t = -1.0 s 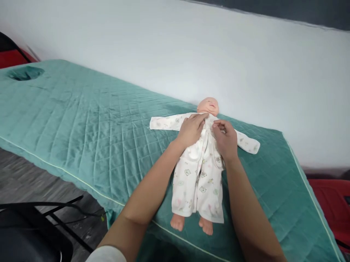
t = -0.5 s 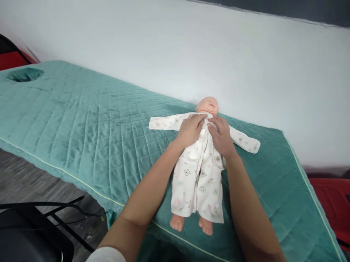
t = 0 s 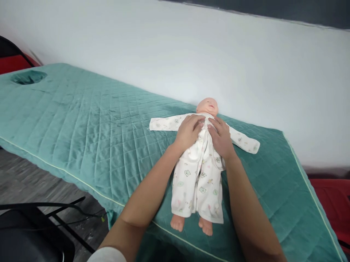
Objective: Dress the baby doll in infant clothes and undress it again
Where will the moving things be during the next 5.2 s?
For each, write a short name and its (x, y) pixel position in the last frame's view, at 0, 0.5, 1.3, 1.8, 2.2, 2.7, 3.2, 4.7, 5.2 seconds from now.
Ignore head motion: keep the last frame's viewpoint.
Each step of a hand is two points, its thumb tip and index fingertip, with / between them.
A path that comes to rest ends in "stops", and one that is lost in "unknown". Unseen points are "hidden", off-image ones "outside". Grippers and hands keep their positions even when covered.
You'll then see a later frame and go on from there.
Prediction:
white printed baby shirt: (205, 135) (204, 134) (205, 134) (205, 134) (205, 134) (206, 134) (206, 134) (205, 143) (204, 143)
left hand: (202, 125)/(206, 120) (204, 143)/(204, 142) (209, 142)/(207, 142) (207, 141)/(203, 142) (206, 142)/(203, 142) (206, 139)/(204, 133) (200, 147)/(203, 142) (174, 167)/(174, 169) (180, 139)/(182, 141)
right hand: (210, 127)/(208, 120) (209, 147)/(213, 150) (210, 136)/(210, 145) (210, 134)/(208, 143) (210, 134)/(206, 141) (209, 134)/(206, 141) (211, 133)/(210, 141) (224, 177)/(223, 170) (234, 153)/(231, 151)

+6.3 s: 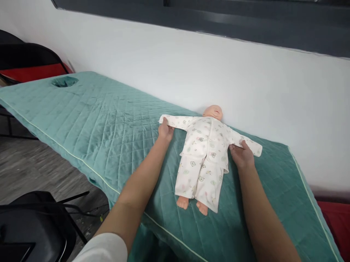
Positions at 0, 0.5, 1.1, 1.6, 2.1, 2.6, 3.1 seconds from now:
white printed baby pants: (200, 181) (200, 181) (201, 173) (198, 175) (200, 175) stops
left hand: (166, 118)/(169, 116) (162, 130)/(159, 125) (180, 195)/(180, 193) (168, 200)/(169, 200) (183, 211)/(182, 195) (187, 209)/(189, 201) (193, 210)/(201, 201)
right hand: (243, 141)/(237, 136) (248, 162)/(251, 158) (195, 210)/(192, 196) (195, 205)/(191, 203) (202, 216)/(195, 208) unknown

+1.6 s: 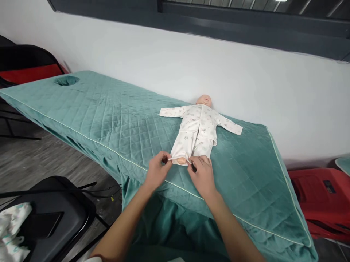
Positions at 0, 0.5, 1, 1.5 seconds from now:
left hand: (171, 159)/(171, 159) (182, 167)/(180, 155) (185, 166)/(186, 160) (189, 166)/(194, 157)

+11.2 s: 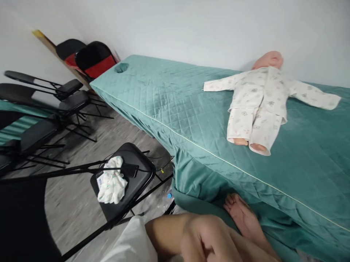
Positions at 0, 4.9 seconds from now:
left hand: outside (275, 49)/(275, 54)
right hand: (235, 194)/(233, 202) (266, 74)/(269, 65)

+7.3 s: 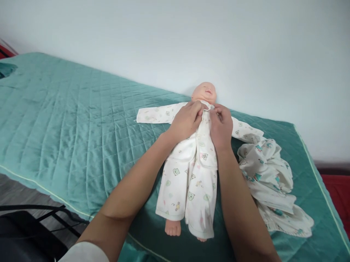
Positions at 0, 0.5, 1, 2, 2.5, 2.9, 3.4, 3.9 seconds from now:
left hand: (200, 115)/(200, 118) (203, 119)/(205, 115) (207, 123)/(205, 120) (200, 142)/(202, 138) (198, 141)/(200, 140) (197, 140)/(200, 139) (197, 140)/(199, 139) (200, 140)/(198, 138)
right hand: (213, 112)/(212, 115) (212, 115)/(209, 121) (212, 120)/(211, 117) (205, 131)/(209, 121) (202, 141)/(205, 122) (199, 141)/(202, 133) (200, 140)/(202, 139) (200, 140)/(202, 139)

